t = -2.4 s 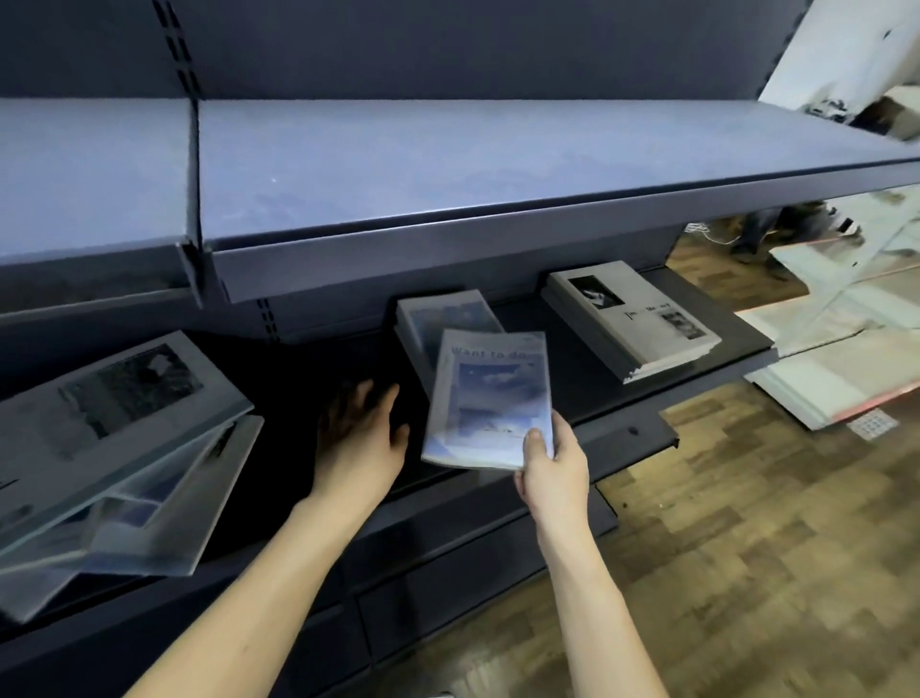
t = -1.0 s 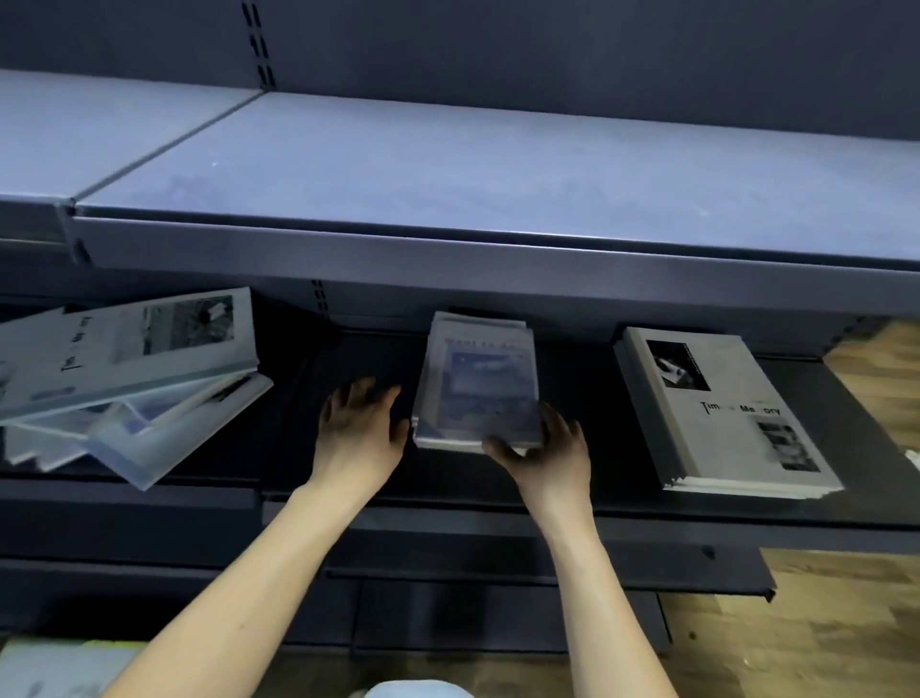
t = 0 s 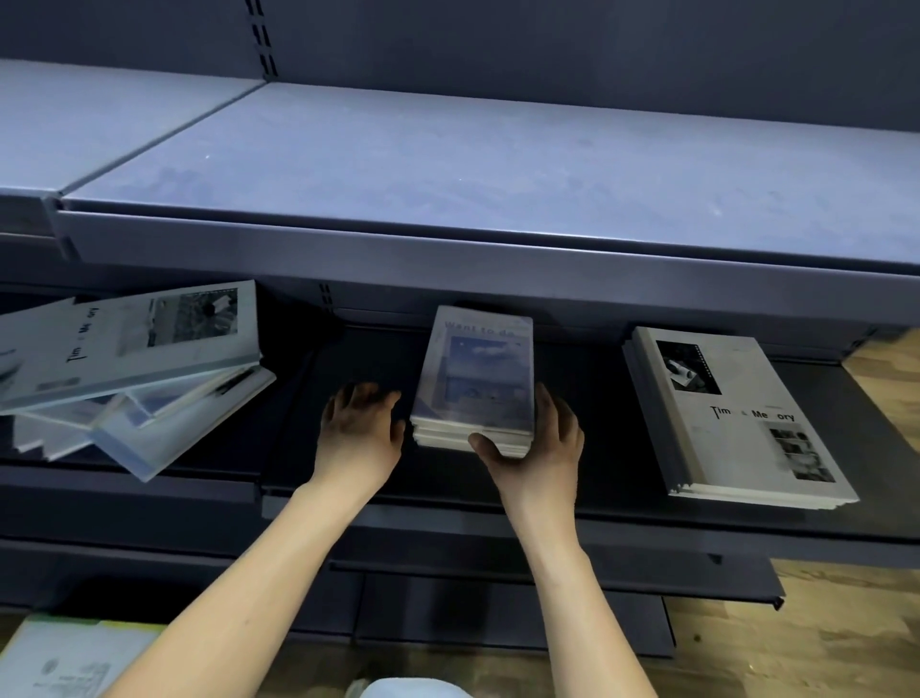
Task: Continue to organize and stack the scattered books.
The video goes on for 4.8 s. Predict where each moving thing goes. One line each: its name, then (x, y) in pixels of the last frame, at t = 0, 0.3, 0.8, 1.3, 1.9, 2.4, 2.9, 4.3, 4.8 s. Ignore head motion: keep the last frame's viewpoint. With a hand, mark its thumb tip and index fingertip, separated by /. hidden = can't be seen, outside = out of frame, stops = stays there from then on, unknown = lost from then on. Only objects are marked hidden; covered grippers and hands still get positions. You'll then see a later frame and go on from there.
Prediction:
Time & Memory notebook with sea photo: (132, 340) (132, 340) (132, 340) (132, 340) (132, 340) (132, 340) (129, 337) (100, 353) (57, 363)
left hand: (400, 415)/(396, 384) (386, 455)/(376, 414) (303, 494)/(292, 453) (133, 540)/(122, 488) outside outside (36, 425)/(30, 385) (19, 414)/(45, 372) (4, 435)/(35, 398)
right hand: (473, 435)/(541, 385) (440, 460)/(471, 408) (357, 490)/(370, 436) (184, 551)/(238, 476) (63, 573)/(114, 499) (61, 442)/(94, 392) (161, 379)/(191, 350) (141, 423)/(175, 405) (61, 433)/(77, 429)

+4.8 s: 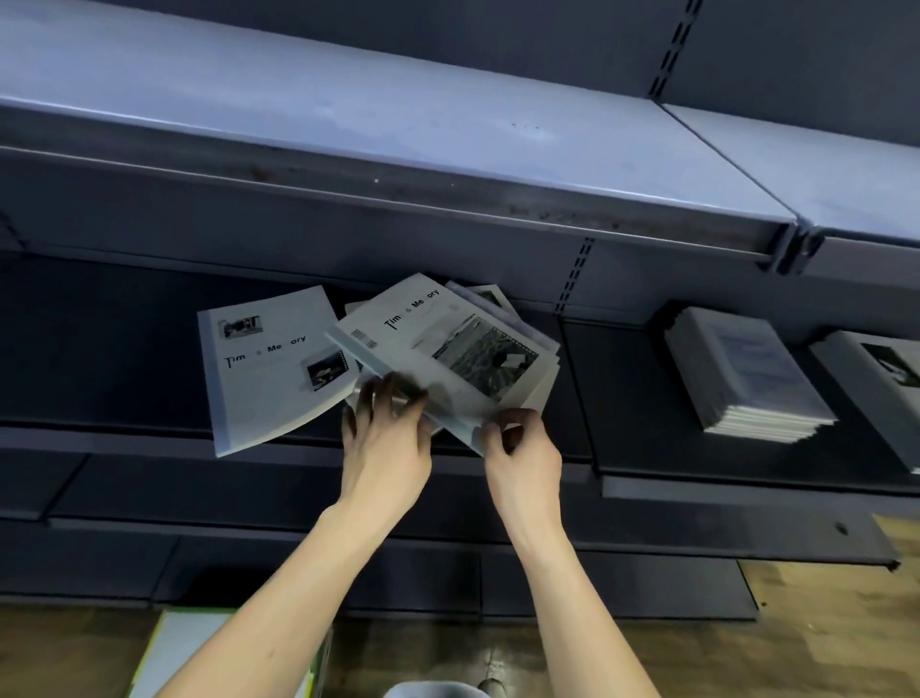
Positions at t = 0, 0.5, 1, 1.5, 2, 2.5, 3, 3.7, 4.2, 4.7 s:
Time & Memory notebook with sea photo: (443, 353) (445, 354) (459, 360) (490, 390) (580, 422) (741, 490) (911, 567) outside outside outside
left hand: (425, 420)/(432, 385) (454, 400)/(413, 369) (456, 405)/(433, 351) (448, 404)/(443, 360) (492, 418)/(499, 380) (625, 467)/(628, 423) (802, 542)/(798, 503) (898, 559)/(897, 525) (890, 493)/(892, 470) (912, 474)/(908, 447)
right hand: (495, 418)/(497, 415) (502, 404)/(502, 395) (524, 388)/(538, 383) (568, 422)/(559, 401) (657, 474)/(650, 455) (839, 582)/(814, 553) outside outside outside outside

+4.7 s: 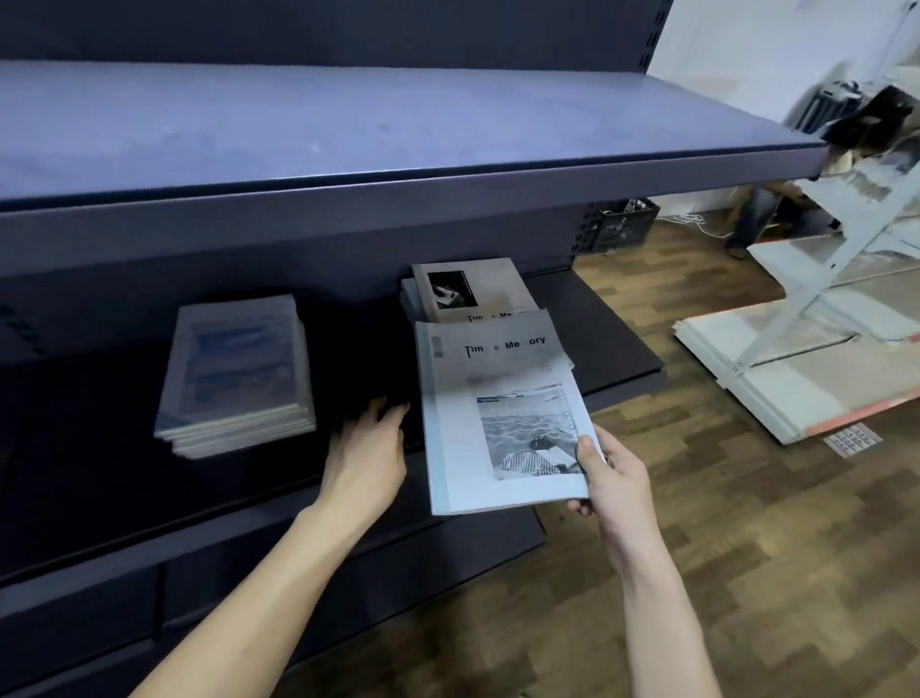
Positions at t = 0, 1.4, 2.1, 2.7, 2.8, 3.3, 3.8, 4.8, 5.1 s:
Time & Memory notebook with sea photo: (506, 410) (471, 322) (473, 303) stops
left hand: (393, 432)/(403, 398) (427, 373)/(417, 351) (428, 396)/(414, 361) (343, 511)/(291, 476) (313, 536)/(255, 504) outside outside outside outside
right hand: (579, 438)/(563, 422) (527, 359)/(552, 320) (499, 367)/(505, 327) (393, 492)/(376, 431) (363, 521)/(347, 456) outside/(86, 617) outside outside outside

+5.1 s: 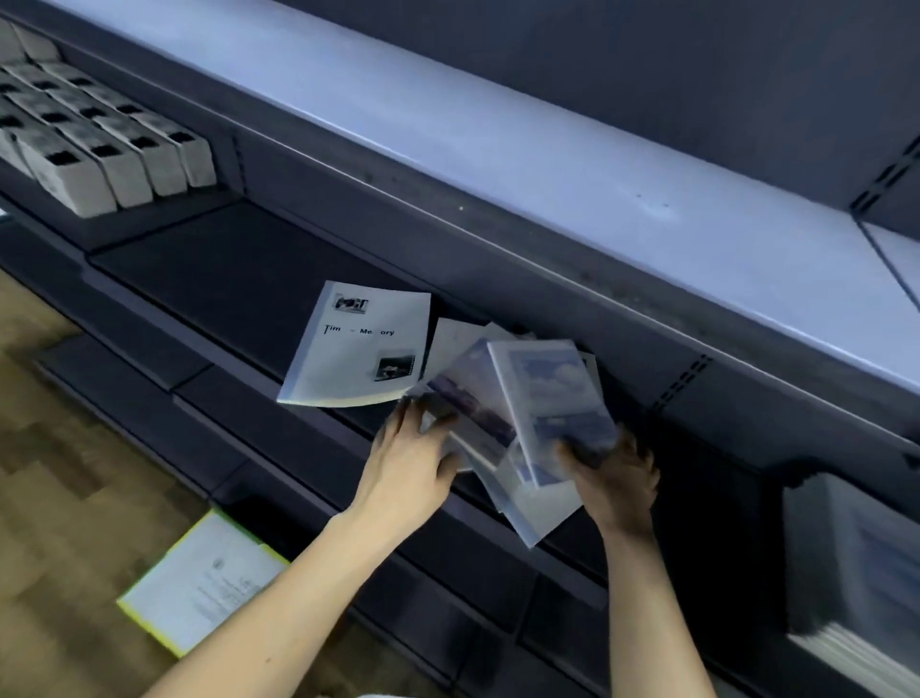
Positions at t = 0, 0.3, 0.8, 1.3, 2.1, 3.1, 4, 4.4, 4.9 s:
small blue "fine day" cloud notebook: (555, 407) (570, 432) (572, 447) (544, 430) (523, 426) (543, 389) (540, 420) (550, 441) (632, 511)
small purple landscape notebook: (469, 391) (477, 385) (484, 388) (466, 403) (512, 430) (549, 379) (535, 419) (546, 442) (626, 512)
left hand: (456, 456)/(458, 414) (452, 409)/(435, 380) (481, 400)/(442, 355) (449, 386)/(460, 349) (496, 417)/(465, 374) (497, 396)/(494, 357) (495, 405)/(489, 379) (505, 424)/(504, 386) (583, 487)/(590, 460)
right hand: (552, 438)/(615, 432) (547, 451)/(596, 463) (600, 487)/(602, 484) (585, 454)/(581, 444) (553, 457)/(555, 448) (567, 429)/(589, 422) (585, 454)/(570, 449) (602, 475)/(579, 475) (674, 574)/(662, 564)

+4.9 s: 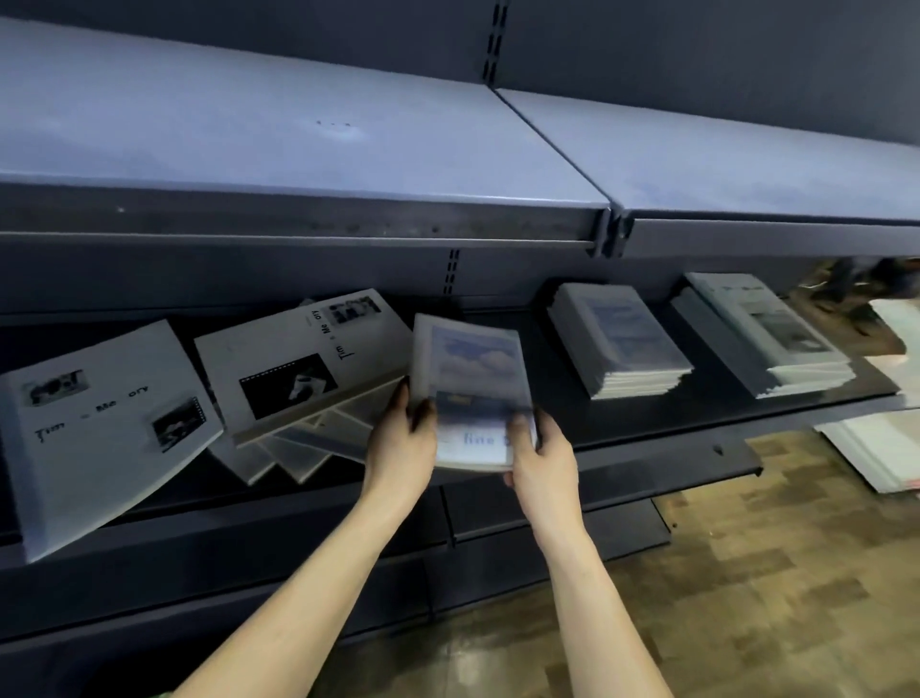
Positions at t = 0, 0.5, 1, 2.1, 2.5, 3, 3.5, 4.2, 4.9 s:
small blue "fine day" cloud notebook: (471, 393) (595, 403) (658, 405) (638, 328) (640, 316) (627, 314) stops
small purple landscape notebook: (469, 396) (605, 408) (675, 411) (652, 330) (656, 320) (643, 318) hidden hidden hidden
left hand: (429, 401)/(422, 377) (574, 407)/(561, 394) (648, 409)/(633, 398) (636, 346)/(605, 342) (638, 336)/(604, 320) (634, 340)/(598, 314) (632, 350)/(598, 321) (549, 458)/(501, 434) (383, 553)/(330, 514)
right hand: (518, 414)/(508, 413) (662, 427)/(644, 413) (730, 424)/(708, 411) (686, 346)/(689, 337) (689, 326)/(685, 321) (662, 343)/(673, 320) (665, 349)/(665, 315) (576, 435)/(553, 391) (412, 528)/(398, 470)

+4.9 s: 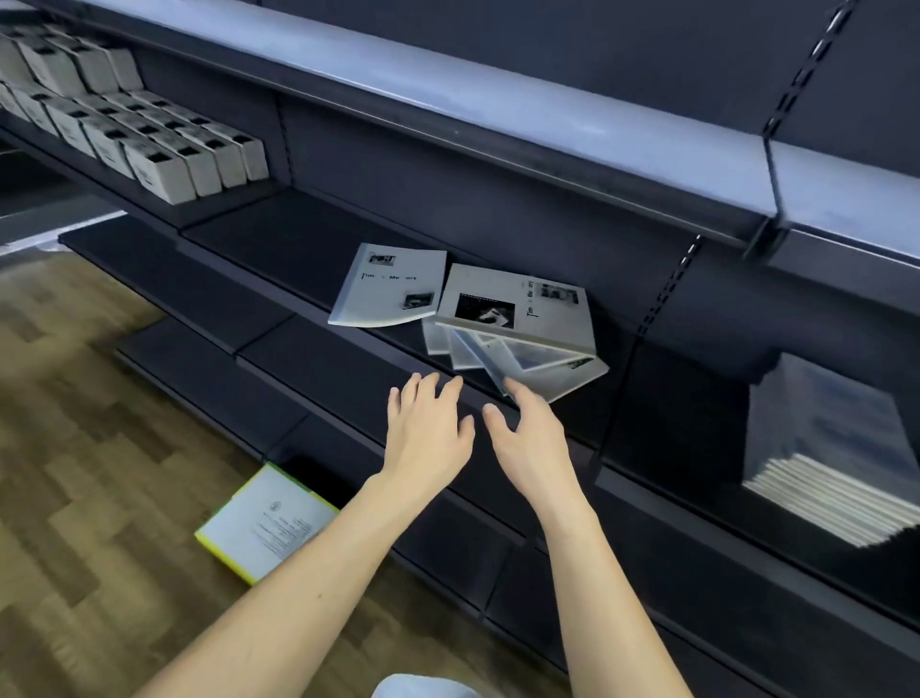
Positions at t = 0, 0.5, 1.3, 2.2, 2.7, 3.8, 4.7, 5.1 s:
Time & Memory notebook with tan spine: (517, 308) (517, 308) (511, 302) (505, 316) (506, 317) (500, 335) (480, 290) (447, 279)
left hand: (467, 409)/(454, 368) (455, 385)/(457, 350) (516, 335)/(520, 312) (476, 363)/(512, 341) (476, 360)/(507, 346) (480, 349)/(485, 330) (389, 290)/(396, 303) (357, 308)/(360, 306)
right hand: (492, 403)/(508, 372) (483, 378)/(500, 355) (524, 342)/(566, 312) (512, 366)/(547, 367) (519, 368)/(543, 355) (539, 370)/(534, 375) (500, 335)/(503, 322) (470, 314)/(471, 310)

